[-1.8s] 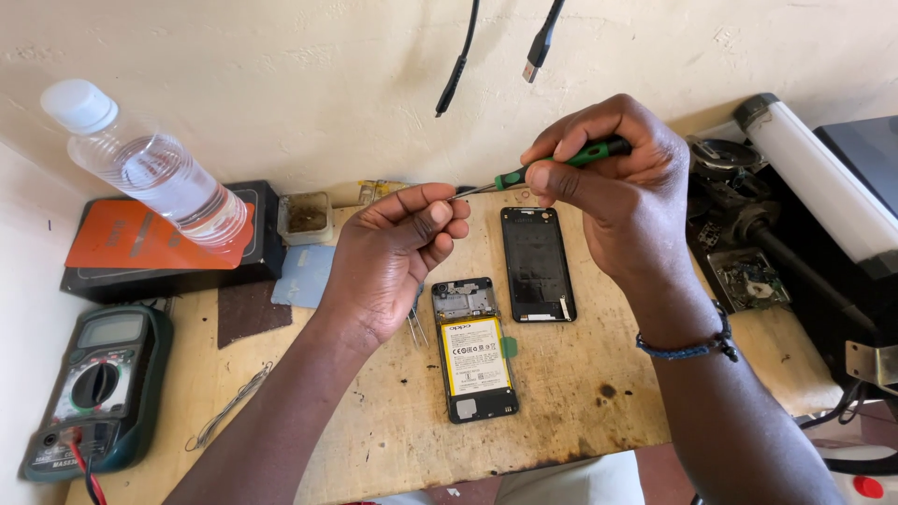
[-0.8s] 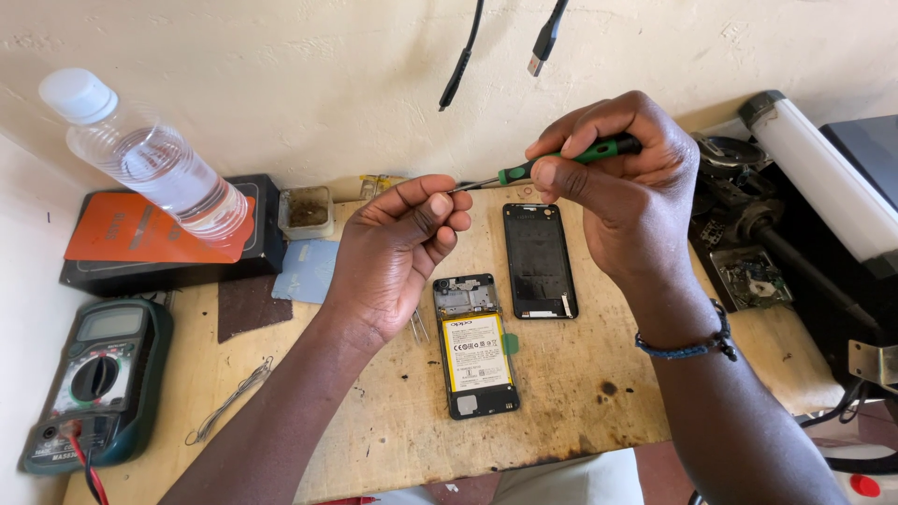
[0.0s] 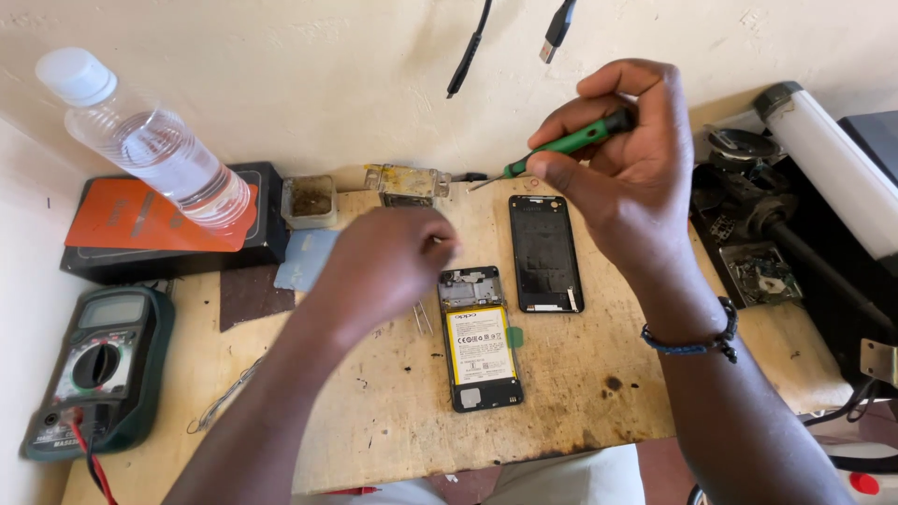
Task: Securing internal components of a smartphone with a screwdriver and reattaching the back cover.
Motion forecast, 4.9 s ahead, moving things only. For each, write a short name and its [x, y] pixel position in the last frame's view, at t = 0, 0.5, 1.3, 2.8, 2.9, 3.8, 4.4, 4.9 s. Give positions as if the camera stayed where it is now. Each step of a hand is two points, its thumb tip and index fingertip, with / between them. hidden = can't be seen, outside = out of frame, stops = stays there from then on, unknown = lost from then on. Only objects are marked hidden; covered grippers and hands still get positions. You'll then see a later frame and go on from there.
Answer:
green and black screwdriver: [558, 147] [470, 220] [439, 242] hidden hidden [593, 169] [557, 189] [602, 232]
black phone back cover: [544, 254] [544, 254] [544, 254] [544, 254] [544, 254] [544, 254] [575, 266] [573, 265]
left hand: [455, 239]/[457, 251] [413, 270]/[437, 281] [417, 271]/[438, 279] [457, 271]/[429, 284] [448, 259]/[425, 279] [535, 289]/[525, 255] [550, 308]/[547, 291] [532, 293]/[491, 252]
right hand: [534, 159]/[590, 95] [452, 230]/[436, 169] [444, 211]/[465, 237] [428, 223]/[439, 215] [438, 257]/[437, 220] [610, 176]/[606, 156] [564, 206]/[554, 195] [564, 209]/[558, 191]

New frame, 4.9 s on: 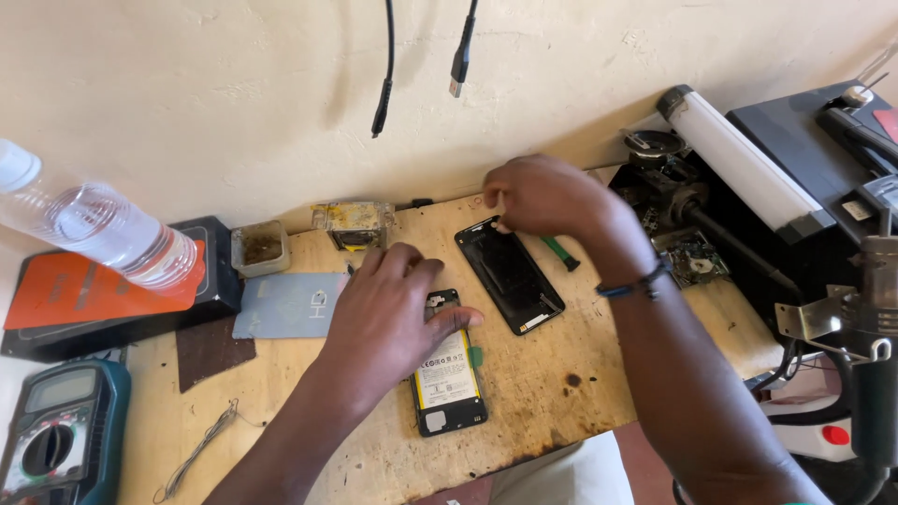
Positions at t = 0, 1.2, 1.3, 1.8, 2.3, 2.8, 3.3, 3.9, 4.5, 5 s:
smartphone body: [445, 363] [438, 364] [434, 350] [357, 243] [359, 248] [346, 212] [333, 227] [323, 222] [318, 220] [337, 229]
black phone back cover: [509, 275] [473, 152] [489, 138] [458, 199] [443, 214] [362, 230] [335, 227] [321, 221] [317, 220] [335, 234]
left hand: [476, 307]/[437, 273] [426, 301]/[430, 290] [425, 292]/[427, 273] [304, 188]/[315, 181] [248, 186]/[325, 170] [262, 202]/[357, 178] [207, 195]/[307, 170] [245, 184]/[258, 159] [251, 170]/[255, 154] [279, 202]/[282, 173]
right hand: [502, 222]/[495, 207] [529, 111]/[533, 101] [538, 99]/[546, 97] [456, 130]/[463, 134] [422, 182]/[452, 188] [325, 242]/[368, 214] [338, 255]/[338, 199] [371, 227]/[367, 190] [381, 233]/[370, 211] [375, 234]/[362, 224]

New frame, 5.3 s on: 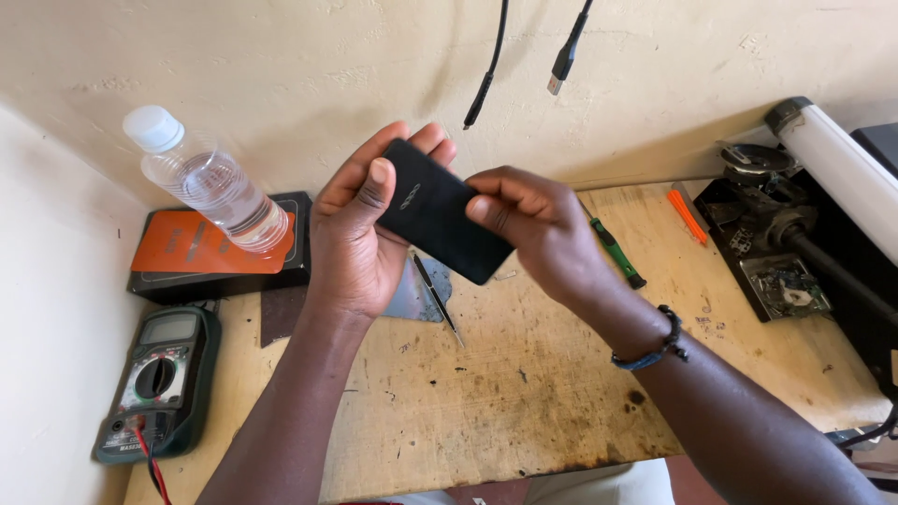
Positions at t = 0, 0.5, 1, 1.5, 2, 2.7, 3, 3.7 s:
smartphone body: [442, 212] [468, 209] [451, 199] [430, 182] [432, 195] [490, 284] [493, 310] [484, 325]
black phone back cover: [442, 212] [467, 208] [450, 191] [430, 169] hidden hidden hidden hidden
left hand: [384, 168]/[403, 130] [416, 192]/[413, 182] [416, 182]/[409, 178] [370, 159]/[370, 155] [354, 158]/[379, 151] [472, 223]/[472, 202] [469, 236]/[489, 236] [464, 224]/[474, 215]
right hand: [467, 206]/[455, 206] [502, 156]/[462, 179] [473, 203]/[465, 183] [498, 180]/[490, 161] [492, 188]/[479, 171] [498, 239]/[475, 214] [500, 260]/[488, 245] [483, 237]/[481, 234]

